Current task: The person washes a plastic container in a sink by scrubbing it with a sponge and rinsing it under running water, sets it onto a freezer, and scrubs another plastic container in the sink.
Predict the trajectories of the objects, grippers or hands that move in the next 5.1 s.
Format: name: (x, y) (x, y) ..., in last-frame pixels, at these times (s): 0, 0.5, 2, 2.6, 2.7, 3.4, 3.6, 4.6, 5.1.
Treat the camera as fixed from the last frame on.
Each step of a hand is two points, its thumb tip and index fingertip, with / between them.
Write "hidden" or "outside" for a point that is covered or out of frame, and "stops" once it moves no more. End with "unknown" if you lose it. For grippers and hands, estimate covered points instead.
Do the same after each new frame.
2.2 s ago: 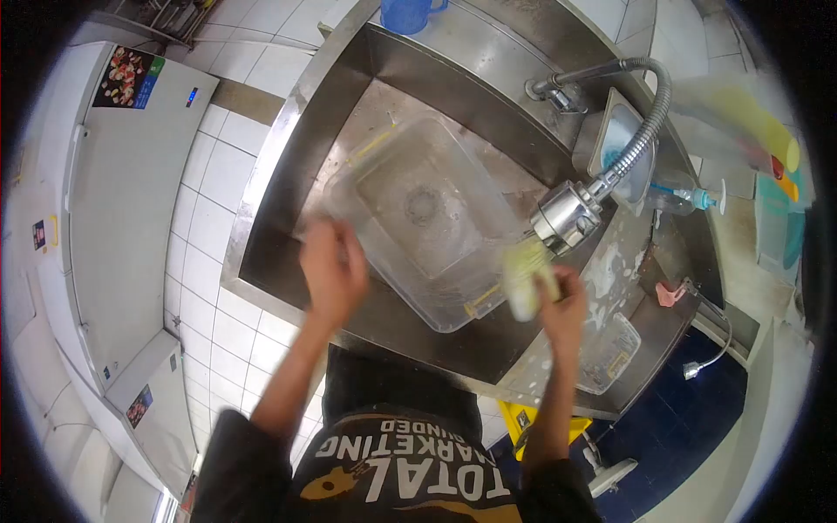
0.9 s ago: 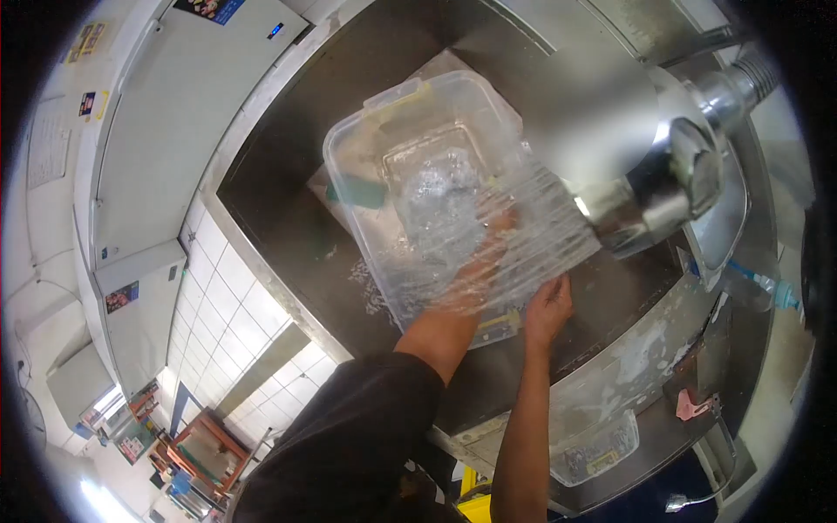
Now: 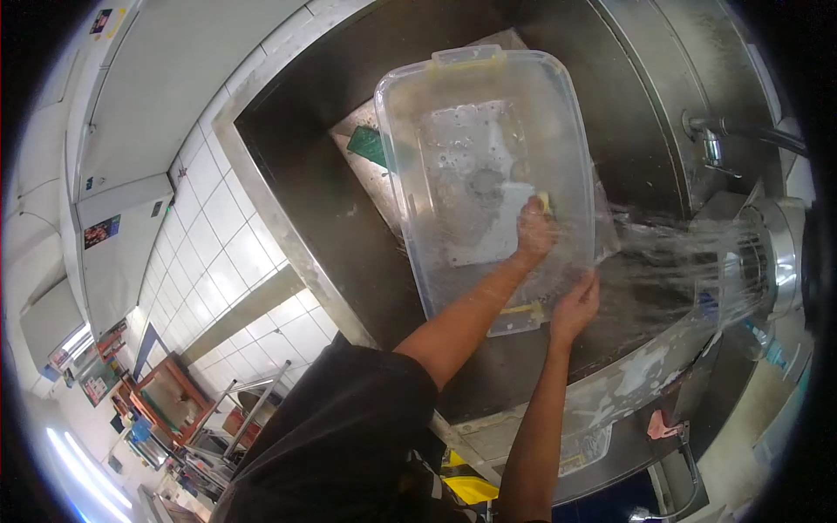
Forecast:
large clear plastic container with yellow handles: (487, 190) (486, 190) (440, 203) (474, 206) (477, 210) (478, 211) (475, 209) stops
yellow and green sponge: (543, 205) (568, 289) (438, 216) (423, 219) (423, 217) (440, 154) (410, 191) (407, 168) (464, 136)
left hand: (547, 214)/(547, 218) (560, 296)/(561, 283) (396, 216)/(404, 200) (354, 215)/(360, 202) (361, 210)/(368, 198) (391, 149)/(402, 146) (379, 162)/(390, 163) (364, 152)/(381, 151) (413, 115)/(432, 123)
right hand: (585, 276)/(583, 272) (597, 281)/(583, 273) (447, 353)/(452, 348) (445, 275)/(451, 278) (454, 280)/(451, 279) (456, 286)/(458, 289) (457, 284)/(452, 286) (463, 281)/(465, 283) (460, 280)/(461, 284)

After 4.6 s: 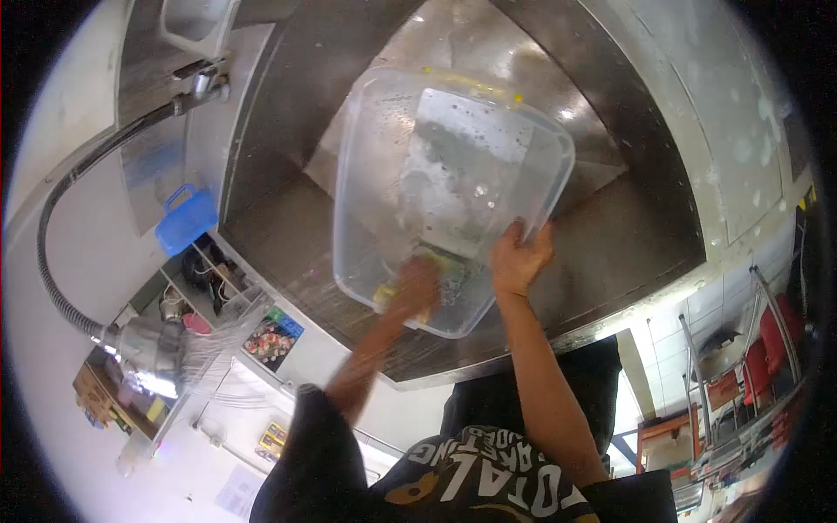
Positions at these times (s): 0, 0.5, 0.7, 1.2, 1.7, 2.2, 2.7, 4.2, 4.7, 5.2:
large clear plastic container with yellow handles: (447, 199) (446, 196) (446, 195) (438, 194) (423, 204) (413, 199) (397, 200) (304, 337) (387, 310) (395, 244)
yellow and green sponge: (426, 265) (371, 255) (383, 191) (393, 173) (380, 211) (347, 208) (425, 322) outside stops
left hand: (432, 281)/(432, 265) (374, 279)/(380, 259) (374, 217)/(385, 195) (396, 187)/(402, 166) (378, 238)/(383, 215) (343, 248)/(348, 220) (434, 340)/(432, 322) (340, 362)/(344, 316) (392, 393)/(367, 374) (417, 386)/(411, 363)
right hand: (517, 222)/(526, 212) (519, 223)/(531, 213) (520, 224)/(530, 213) (515, 217)/(528, 198) (504, 210)/(517, 186) (486, 213)/(504, 185) (490, 218)/(522, 193) (405, 403)/(380, 387) (579, 223)/(589, 185) (524, 197)/(480, 209)

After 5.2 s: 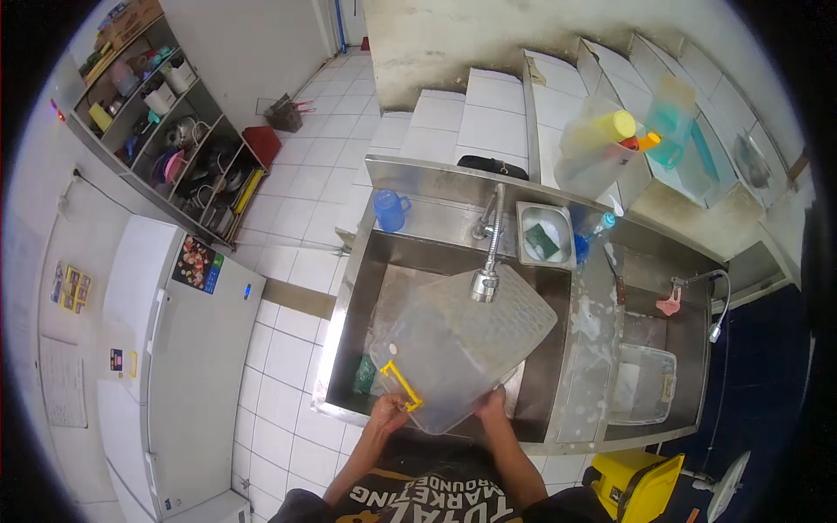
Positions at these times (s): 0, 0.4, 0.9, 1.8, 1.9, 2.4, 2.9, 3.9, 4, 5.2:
large clear plastic container with yellow handles: (460, 346) (467, 344) (462, 343) (494, 370) (503, 372) (518, 367) (517, 359) (473, 392) (452, 390) (394, 368)
left hand: (403, 402)/(411, 391) (384, 366)/(389, 361) (404, 326)/(388, 315) (437, 334)/(442, 317) (443, 342)/(451, 325) (460, 423)/(471, 405) (405, 316)/(410, 313) (376, 344)/(379, 348) (358, 336)/(358, 341) (348, 296)/(318, 289)
right hand: (500, 375)/(480, 368) (529, 368)/(511, 373) (486, 358)/(494, 365) (534, 385)/(544, 370) (549, 371)/(558, 356) (511, 440)/(516, 420) (587, 362)/(595, 363) (589, 307)/(578, 326) (564, 310)/(554, 325) (459, 369)/(456, 375)

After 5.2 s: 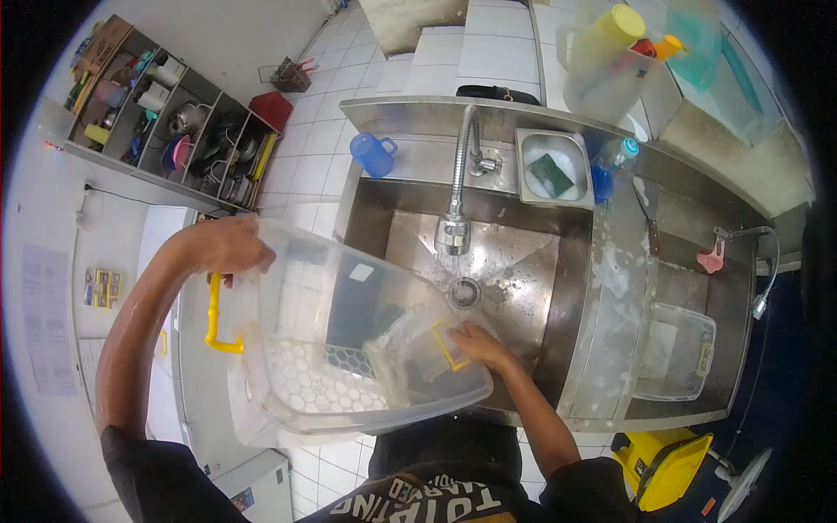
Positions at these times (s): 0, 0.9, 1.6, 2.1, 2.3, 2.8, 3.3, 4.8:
large clear plastic container with yellow handles: (353, 333) (406, 294) (492, 304) (539, 320) (562, 331) (616, 366) (505, 355) (422, 309)
left hand: (264, 264)/(244, 259) (290, 270)/(277, 223) (406, 252)/(400, 238) (486, 335)/(495, 336) (508, 344)/(517, 344) (565, 373)/(578, 373) (450, 370)/(463, 370) (314, 328)/(313, 291)
right hand: (448, 330)/(450, 336) (518, 293)/(516, 290) (551, 365)/(566, 351) (528, 425)/(537, 429) (508, 447)/(510, 455) (483, 492)/(493, 501) (520, 437)/(538, 440) (578, 340)/(572, 342)

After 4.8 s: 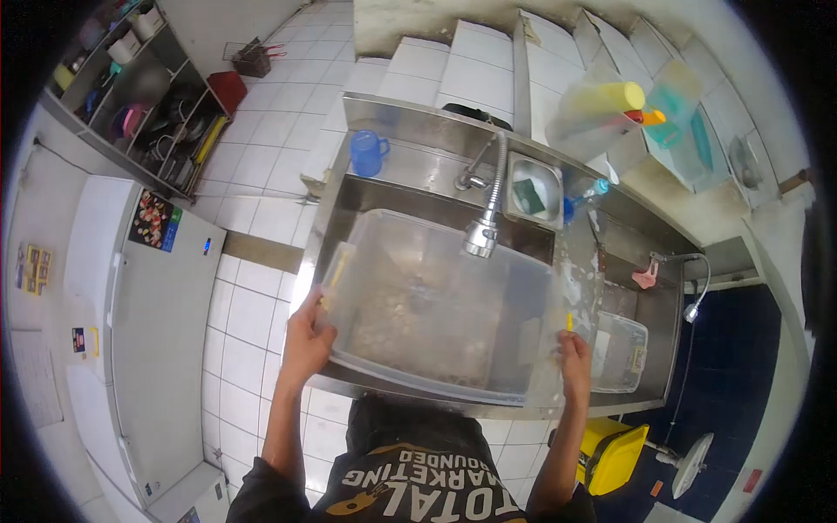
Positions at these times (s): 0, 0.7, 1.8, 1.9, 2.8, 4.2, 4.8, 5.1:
large clear plastic container with yellow handles: (442, 307) (508, 307) (378, 263) (376, 265) (413, 283) (446, 297) (405, 300) (397, 295)
left hand: (330, 328)/(327, 287) (394, 309)/(386, 278) (310, 348)/(294, 328) (309, 352)/(292, 332) (310, 353)/(293, 323) (388, 338)/(389, 338) (350, 305)/(364, 308) (352, 334)/(348, 307)
right hand: (564, 333)/(556, 336) (580, 373)/(596, 376) (470, 279)/(469, 277) (469, 268)/(472, 264) (512, 286)/(515, 275) (509, 302)/(506, 301) (469, 339)/(457, 336) (481, 333)/(464, 334)

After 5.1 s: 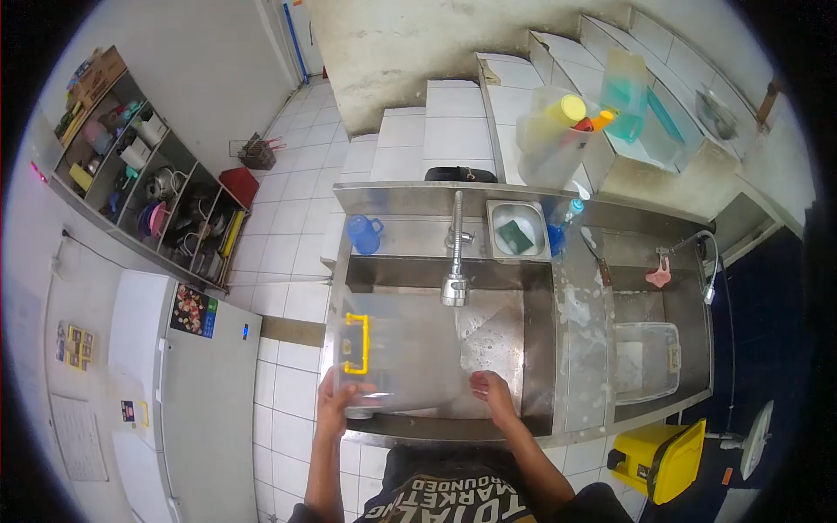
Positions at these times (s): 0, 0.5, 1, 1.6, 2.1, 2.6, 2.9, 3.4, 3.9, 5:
large clear plastic container with yellow handles: (399, 350) (423, 367) (423, 371) (414, 388) (407, 377) (443, 400) (489, 417) (496, 426) (124, 454) (86, 404)
left hand: (357, 385)/(355, 365) (334, 404)/(339, 386) (314, 369)/(334, 361) (311, 365)/(321, 374) (343, 415)/(330, 402) (330, 386)/(349, 395) (373, 424)/(394, 413) (366, 457)/(379, 424) (185, 478)/(188, 469) (111, 407)/(114, 400)
right hand: (486, 373)/(474, 376) (515, 354)/(505, 361) (525, 378)/(515, 375) (510, 383)/(488, 378) (472, 383)/(456, 380) (565, 379)/(555, 382) (627, 359)/(625, 352) (672, 349)/(670, 330) unknown

